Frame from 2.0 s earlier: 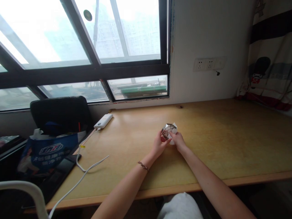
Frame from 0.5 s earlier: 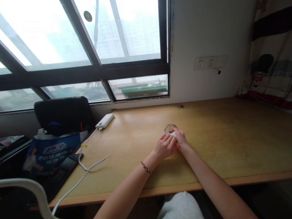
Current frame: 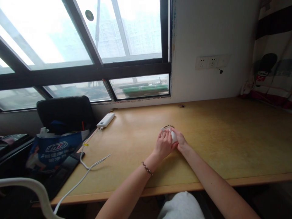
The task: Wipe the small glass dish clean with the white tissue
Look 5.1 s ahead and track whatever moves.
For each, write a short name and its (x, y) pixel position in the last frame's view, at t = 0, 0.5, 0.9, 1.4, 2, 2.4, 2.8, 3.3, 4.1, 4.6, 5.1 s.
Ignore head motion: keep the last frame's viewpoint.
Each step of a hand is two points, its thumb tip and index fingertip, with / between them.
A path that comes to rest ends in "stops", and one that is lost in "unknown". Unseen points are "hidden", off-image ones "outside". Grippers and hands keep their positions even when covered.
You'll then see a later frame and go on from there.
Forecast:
small clear glass dish: (169, 133) (169, 133) (169, 132) (169, 131) (170, 130) (168, 131) (170, 129) (174, 128) (165, 129) (171, 133) (168, 133)
white tissue: (171, 134) (171, 136) (170, 135) (171, 134) (171, 138) (170, 136) (171, 138) (158, 131) (159, 132) (171, 134) (159, 132)
left hand: (178, 143)/(172, 131) (177, 145)/(173, 131) (175, 144)/(172, 129) (174, 143)/(174, 132) (170, 142)/(172, 138) (171, 144)/(173, 131) (171, 144)/(175, 135) (156, 128)/(158, 128) (165, 132)/(164, 127) (172, 141)/(171, 127) (153, 127)/(165, 126)
right hand: (171, 129)/(169, 130) (174, 127)/(170, 129) (174, 127)/(172, 130) (176, 126)/(173, 129) (176, 126)/(171, 129) (174, 127)/(171, 129) (177, 125)/(173, 128) (180, 124)/(177, 127) (169, 130)/(166, 129) (174, 127)/(170, 128) (175, 127)/(173, 131)

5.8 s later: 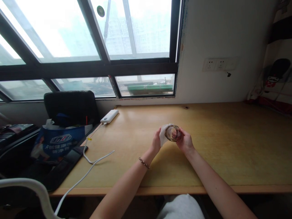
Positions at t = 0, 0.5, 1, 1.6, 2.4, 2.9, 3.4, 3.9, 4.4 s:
small clear glass dish: (172, 133) (171, 137) (172, 134) (174, 129) (177, 128) (176, 129) (171, 135) (172, 132) (175, 132)
white tissue: (163, 133) (170, 130) (167, 135) (169, 137) (170, 132) (173, 131) (167, 130) (164, 138) (171, 131)
left hand: (162, 127)/(170, 127) (169, 132)/(170, 127) (166, 130)/(170, 131) (169, 134)/(169, 128) (168, 136)/(171, 128) (175, 142)/(181, 134) (166, 131)/(169, 127) (166, 130)/(169, 128) (174, 139)/(179, 133)
right hand: (180, 127)/(177, 130) (176, 129)/(173, 130) (179, 128)/(175, 129) (182, 127)/(180, 126) (185, 126)/(182, 123) (182, 127)/(181, 126) (175, 130)/(174, 129) (178, 129)/(176, 128) (180, 129)/(179, 127)

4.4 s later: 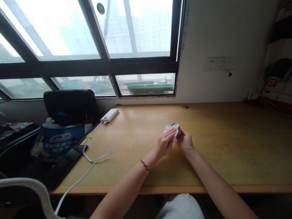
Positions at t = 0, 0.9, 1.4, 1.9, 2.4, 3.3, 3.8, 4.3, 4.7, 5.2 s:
small clear glass dish: (175, 132) (173, 134) (178, 129) (174, 135) (178, 128) (177, 130) (174, 133) (169, 133) (168, 133) (164, 134)
white tissue: (171, 131) (168, 129) (170, 132) (169, 129) (171, 140) (173, 132) (169, 130) (163, 131) (166, 128) (164, 140)
left hand: (174, 138)/(179, 133) (170, 137)/(174, 131) (173, 140)/(178, 135) (171, 136)/(176, 129) (170, 134)/(174, 135) (176, 144)/(182, 135) (172, 138)/(177, 130) (163, 128)/(166, 128) (167, 132)/(170, 128) (165, 129)/(167, 131)
right hand: (181, 129)/(179, 126) (177, 129)/(175, 128) (185, 127)/(183, 124) (178, 129)/(175, 127) (186, 125)/(184, 126) (184, 126)/(183, 127) (177, 129)/(176, 128) (174, 131)/(172, 137) (170, 135)/(168, 136) (169, 138)/(166, 138)

